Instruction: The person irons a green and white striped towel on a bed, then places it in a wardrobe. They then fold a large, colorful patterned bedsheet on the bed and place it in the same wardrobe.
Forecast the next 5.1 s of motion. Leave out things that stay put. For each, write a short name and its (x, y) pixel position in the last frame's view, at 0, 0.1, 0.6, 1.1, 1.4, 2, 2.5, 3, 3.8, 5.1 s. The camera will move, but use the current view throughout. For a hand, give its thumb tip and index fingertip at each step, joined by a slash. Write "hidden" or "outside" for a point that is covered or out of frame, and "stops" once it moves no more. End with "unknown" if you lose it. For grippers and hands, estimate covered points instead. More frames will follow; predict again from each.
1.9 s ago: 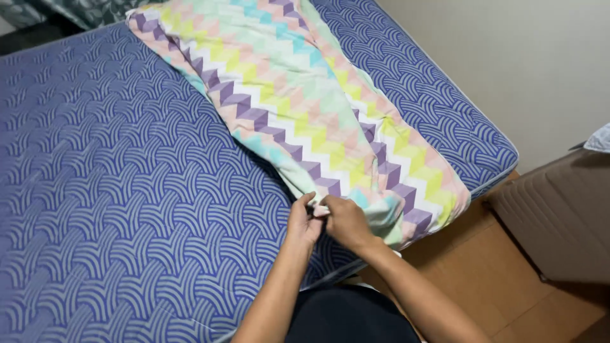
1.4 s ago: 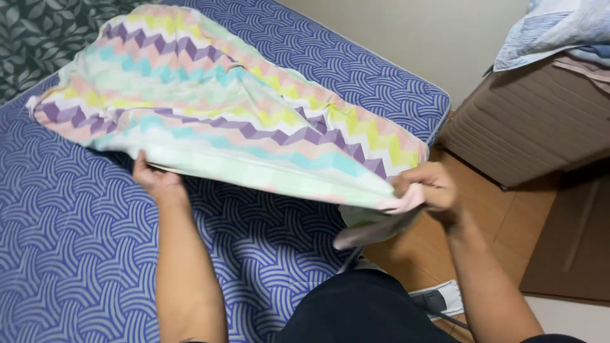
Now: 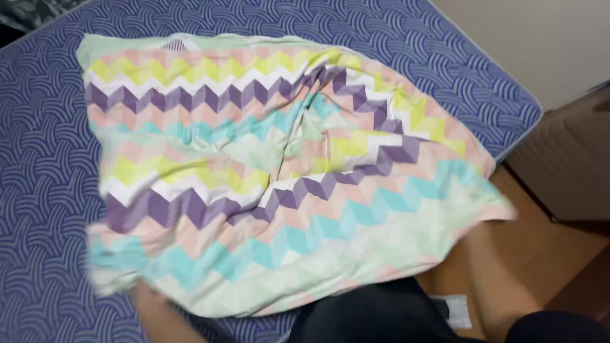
colorful zigzag patterned bedsheet: (281, 176) (282, 175) (260, 146) (222, 97) (237, 132) (289, 157) (261, 181) (217, 209) (184, 245) (268, 235)
right hand: (439, 179)/(428, 175) (426, 151)/(413, 148) unknown

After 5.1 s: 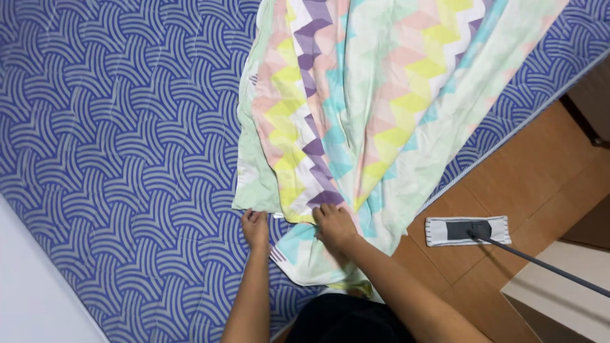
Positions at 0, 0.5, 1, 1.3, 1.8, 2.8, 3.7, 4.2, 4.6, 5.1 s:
colorful zigzag patterned bedsheet: (367, 119) (365, 123) (371, 113) (375, 113) (384, 111) (386, 202) (426, 246) (448, 187) (350, 136) (346, 155)
left hand: (264, 210)/(256, 204) (239, 197)/(237, 188) (274, 167)/(271, 151) (258, 163)/(267, 156) (228, 163)/(233, 161) (190, 243)/(171, 222) (309, 278)/(328, 260) (144, 193)/(142, 173) (57, 211)/(48, 207) (122, 195)/(119, 189)
right hand: (318, 232)/(316, 211) (376, 196)/(378, 195) (348, 164)/(354, 152) (303, 197)/(293, 189) (289, 212)/(283, 194) (407, 254)/(408, 240) (382, 294)/(388, 293) outside (508, 324)/(517, 326) (371, 233)/(373, 224)

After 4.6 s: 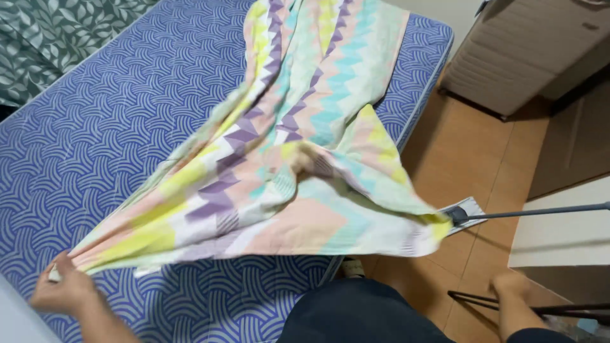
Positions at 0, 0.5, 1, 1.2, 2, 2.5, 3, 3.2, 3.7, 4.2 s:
colorful zigzag patterned bedsheet: (291, 152) (288, 161) (232, 168) (270, 156) (286, 175) (283, 163) (267, 149) (257, 143) (263, 136) (254, 138)
left hand: (71, 261)/(65, 259) (123, 225)/(120, 220) unknown
right hand: (493, 266)/(503, 266) (342, 227)/(341, 221) (363, 213)/(354, 228) (359, 231)/(354, 242) (397, 250)/(385, 244) (403, 251)/(410, 258) (298, 200)/(306, 199) (288, 196)/(296, 189) (279, 200)/(279, 186) (260, 202)/(248, 179)

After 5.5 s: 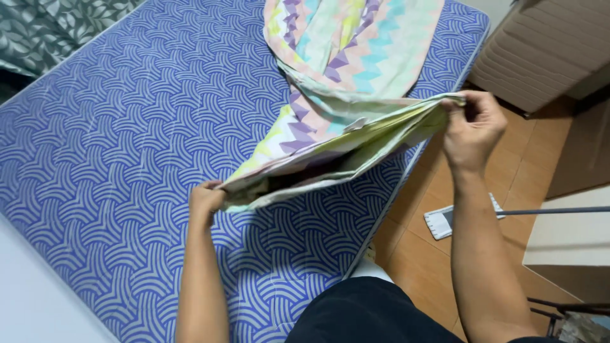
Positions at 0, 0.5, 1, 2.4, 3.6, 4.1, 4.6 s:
colorful zigzag patterned bedsheet: (338, 100) (346, 98) (357, 97) (355, 93) (344, 121) (324, 123) (347, 60)
left hand: (226, 193)/(223, 185) (233, 205)/(229, 200) (215, 195)/(217, 182) (319, 308)/(310, 288) (309, 306)/(317, 277) (343, 188)/(336, 180) (388, 94)/(376, 88)
right hand: (450, 94)/(455, 95) (434, 106)/(444, 106) (477, 160)/(482, 158) (345, 111)/(336, 114) (362, 145)/(373, 143) (415, 114)/(413, 114) (473, 51)/(465, 53)

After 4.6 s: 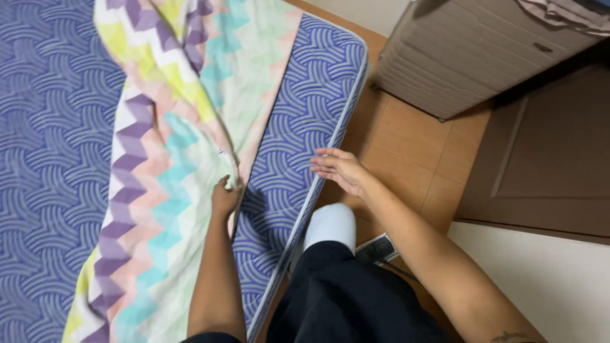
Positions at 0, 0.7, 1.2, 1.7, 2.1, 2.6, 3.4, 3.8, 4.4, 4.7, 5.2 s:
colorful zigzag patterned bedsheet: (176, 148) (189, 95) (211, 96) (232, 113) (229, 92) (213, 82) (211, 44) (216, 84) (214, 55) (223, 50) (230, 91)
left hand: (242, 190)/(229, 178) (255, 128)/(262, 126) (279, 135)/(280, 133) (314, 141)/(309, 142) (258, 106)/(244, 125) (141, 55)/(127, 83) outside (230, 38)/(228, 58) (215, 21)/(211, 33) outside (243, 105)/(254, 134)
right hand: (322, 159)/(317, 153) (329, 45)/(324, 49) (299, 25)/(298, 42) (352, 27)/(351, 31) (279, 17)/(267, 6) (228, 33)/(201, 23) (222, 2)/outside outside outside outside outside

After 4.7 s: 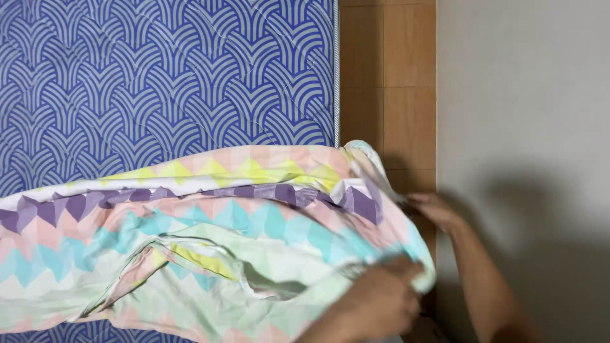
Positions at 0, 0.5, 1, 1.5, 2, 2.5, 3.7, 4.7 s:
colorful zigzag patterned bedsheet: (214, 238) (199, 242) (199, 240) (168, 232) (189, 230) (211, 271) (208, 231) (84, 263)
left hand: (405, 296)/(410, 260) (216, 241)/(186, 269) (115, 264)/(128, 252) (103, 289)/(124, 272) (169, 259)/(182, 250) (55, 303)/(82, 268) (173, 324)/(180, 311) outside
right hand: (403, 204)/(397, 203) (343, 169)/(358, 149) (447, 196)/(435, 183) (364, 226)/(360, 223) (348, 252)/(333, 252) (386, 218)/(368, 197) (378, 269)/(387, 267) (147, 337)/(144, 337)

